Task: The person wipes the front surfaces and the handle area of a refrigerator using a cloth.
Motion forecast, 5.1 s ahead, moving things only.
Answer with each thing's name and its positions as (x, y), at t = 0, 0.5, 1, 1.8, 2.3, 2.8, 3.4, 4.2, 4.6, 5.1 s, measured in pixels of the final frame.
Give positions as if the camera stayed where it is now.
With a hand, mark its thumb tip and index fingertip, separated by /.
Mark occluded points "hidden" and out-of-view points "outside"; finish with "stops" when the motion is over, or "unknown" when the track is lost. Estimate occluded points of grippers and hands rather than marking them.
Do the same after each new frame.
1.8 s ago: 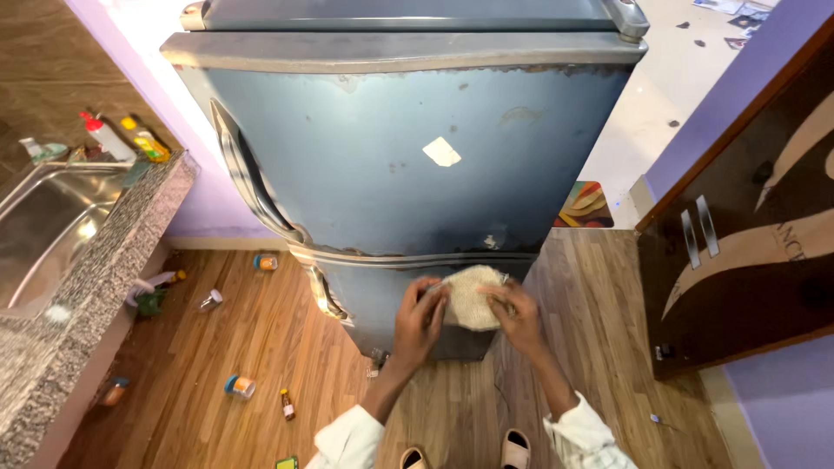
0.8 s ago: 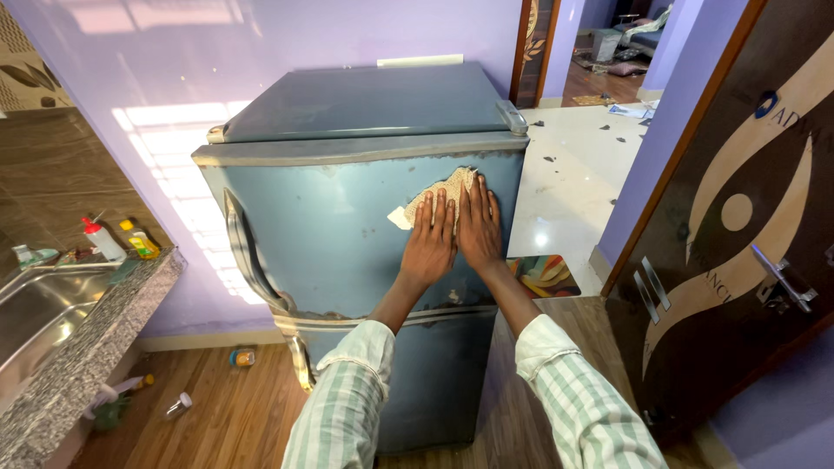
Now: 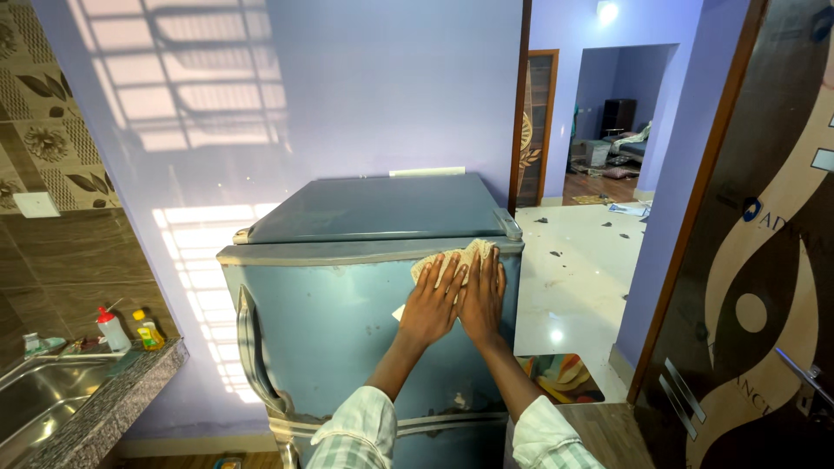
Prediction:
beige cloth: (453, 261) (461, 275) (452, 295) (468, 275) (430, 310) (369, 281) (343, 278) (328, 292) (309, 271) (310, 267)
left hand: (463, 297)/(462, 265) (471, 317)/(470, 279) (465, 336)/(462, 300) (474, 318)/(475, 281) (447, 349)/(439, 312) (384, 316)/(381, 283) (358, 316)/(353, 283) (349, 326)/(336, 291) (325, 308)/(317, 272) (325, 309)/(320, 270)
right hand: (465, 281)/(479, 254) (473, 293)/(481, 263) (465, 315)/(471, 287) (479, 293)/(487, 265) (442, 327)/(448, 301) (386, 296)/(393, 271) (359, 294)/(361, 268) (346, 311)/(347, 287) (326, 291)/(326, 265) (329, 288)/(330, 264)

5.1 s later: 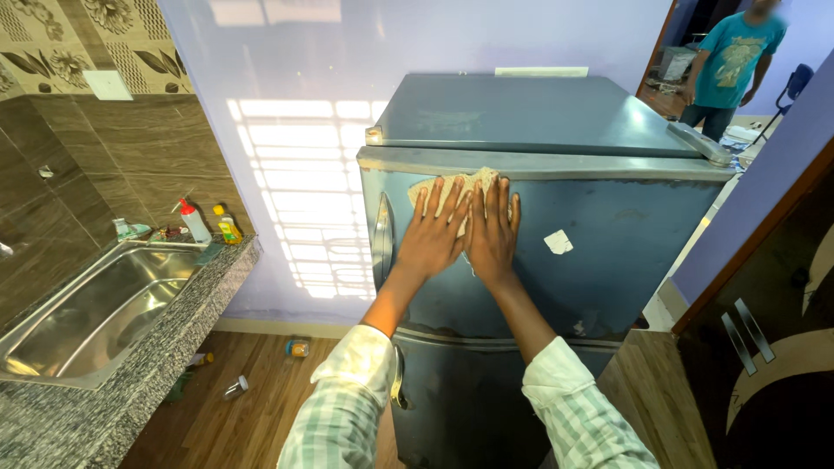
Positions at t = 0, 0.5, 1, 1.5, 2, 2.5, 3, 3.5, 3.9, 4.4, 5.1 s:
beige cloth: (455, 189) (423, 190) (391, 183) (369, 187) (405, 218) (415, 243) (398, 245) (402, 245) (456, 252) (486, 275) (556, 270)
left hand: (467, 236)/(468, 194) (440, 237)/(432, 192) (406, 224)/(384, 184) (390, 235)/(365, 197) (423, 257)/(409, 223) (443, 284)/(419, 249) (425, 290)/(396, 256) (434, 290)/(396, 258) (480, 291)/(458, 254) (499, 312)/(488, 276) (559, 308)/(560, 270)
right hand: (472, 214)/(479, 188) (439, 212)/(442, 187) (409, 214)/(397, 185) (390, 215)/(374, 191) (432, 241)/(418, 221) (435, 268)/(428, 248) (409, 275)/(399, 253) (404, 270)/(393, 250) (475, 274)/(471, 256) (507, 290)/(507, 277) (575, 283)/(581, 268)

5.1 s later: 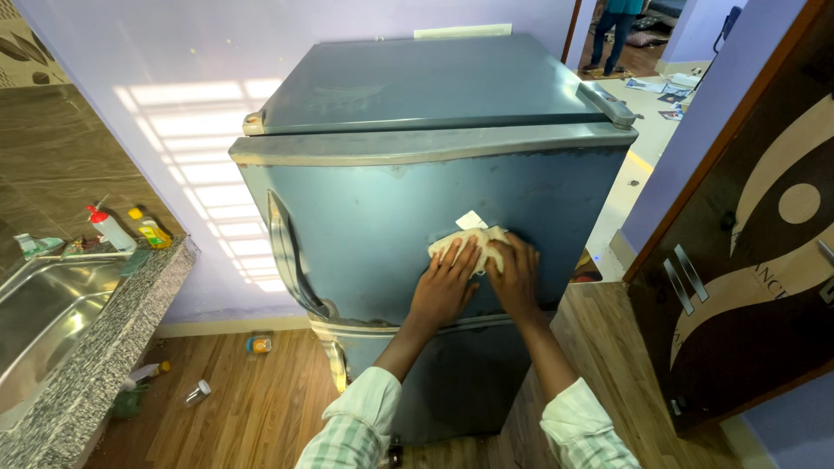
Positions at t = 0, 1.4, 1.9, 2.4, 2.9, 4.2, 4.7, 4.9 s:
beige cloth: (472, 246) (525, 228) (542, 229) (541, 222) (543, 223) (547, 245) (526, 273) (554, 248)
left hand: (478, 284)/(475, 246) (530, 267)/(532, 229) (548, 272)/(548, 230) (538, 263)/(546, 225) (540, 264)/(555, 225) (526, 281)/(551, 248) (520, 314)/(530, 277) (541, 287)/(562, 252)
right hand: (491, 257)/(495, 242) (544, 244)/(550, 226) (562, 243)/(569, 224) (565, 237)/(572, 224) (557, 237)/(570, 220) (558, 253)/(564, 248) (539, 283)/(545, 273) (568, 262)/(575, 249)

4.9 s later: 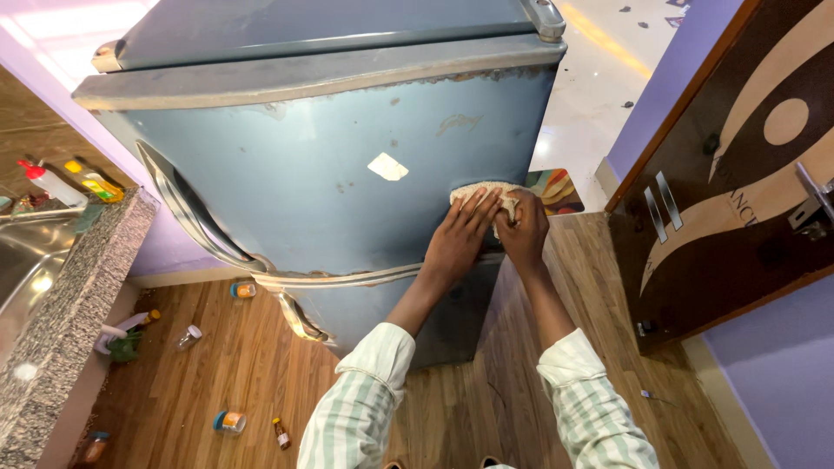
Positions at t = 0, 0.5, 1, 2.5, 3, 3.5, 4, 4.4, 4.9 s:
beige cloth: (489, 195) (478, 241) (462, 253) (393, 260) (297, 238) (329, 260) (287, 278) (295, 230) (307, 251)
left hand: (475, 237)/(495, 200) (471, 277)/(487, 242) (450, 286)/(465, 253) (394, 297)/(395, 262) (320, 264)/(306, 239) (340, 298)/(336, 264) (304, 314)/(298, 282) (313, 257)/(301, 225) (328, 278)/(311, 245)
right hand: (504, 210)/(510, 196) (492, 251)/(496, 236) (474, 258)/(477, 243) (407, 267)/(402, 255) (313, 249)/(305, 235) (352, 266)/(350, 252) (306, 292)/(297, 276) (309, 247)/(308, 230) (321, 263)/(312, 248)

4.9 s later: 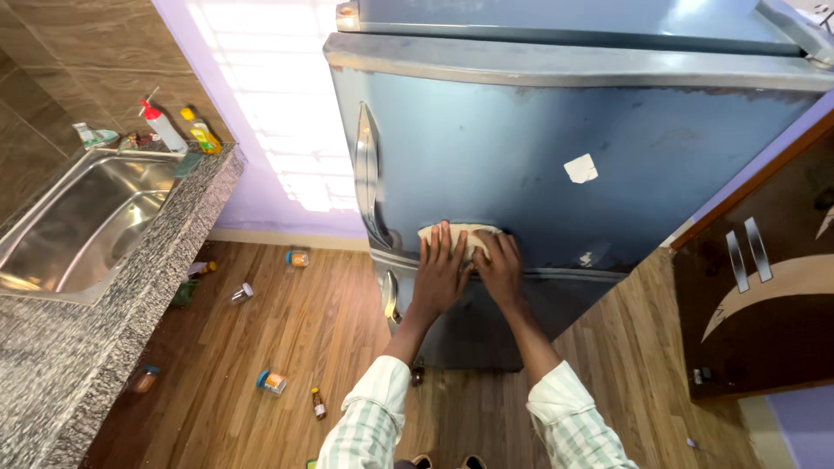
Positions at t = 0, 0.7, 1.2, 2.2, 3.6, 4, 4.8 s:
beige cloth: (461, 236) (436, 241) (412, 186) (379, 219) (364, 228) (364, 241) (455, 264)
left hand: (471, 265)/(461, 231) (445, 278)/(437, 236) (424, 212)/(399, 178) (400, 256)/(376, 223) (368, 251)/(364, 228) (364, 263)/(360, 244) (449, 287)/(440, 272)
right hand: (476, 249)/(475, 233) (449, 260)/(448, 244) (422, 202)/(423, 184) (396, 233)/(394, 218) (359, 239)/(358, 229) (365, 252)/(366, 242) (461, 272)/(465, 267)

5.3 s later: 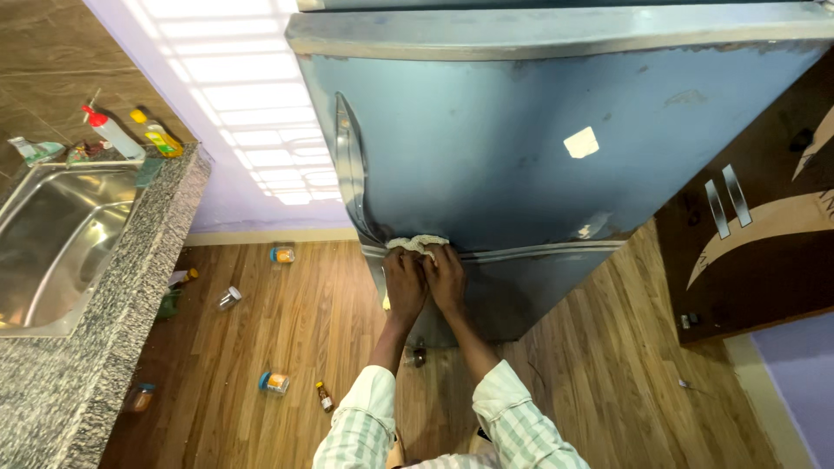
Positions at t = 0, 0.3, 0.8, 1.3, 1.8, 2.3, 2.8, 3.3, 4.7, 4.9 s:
beige cloth: (418, 245) (504, 247) (462, 253) (444, 265) (420, 268) (460, 269) (431, 276) (439, 272) (566, 251) (559, 265)
left hand: (424, 260)/(416, 252) (503, 269)/(503, 253) (462, 271)/(457, 261) (448, 279)/(442, 271) (427, 287)/(415, 268) (462, 294)/(453, 274) (435, 284)/(420, 274) (439, 282)/(426, 276) (563, 284)/(556, 257) (558, 287)/(550, 265)
right hand: (427, 257)/(428, 248) (514, 256)/(517, 251) (471, 263)/(475, 257) (458, 277)/(457, 269) (434, 278)/(434, 269) (471, 279)/(471, 272) (442, 286)/(442, 279) (448, 281)/(449, 274) (574, 257)/(583, 252) (573, 267)/(579, 263)

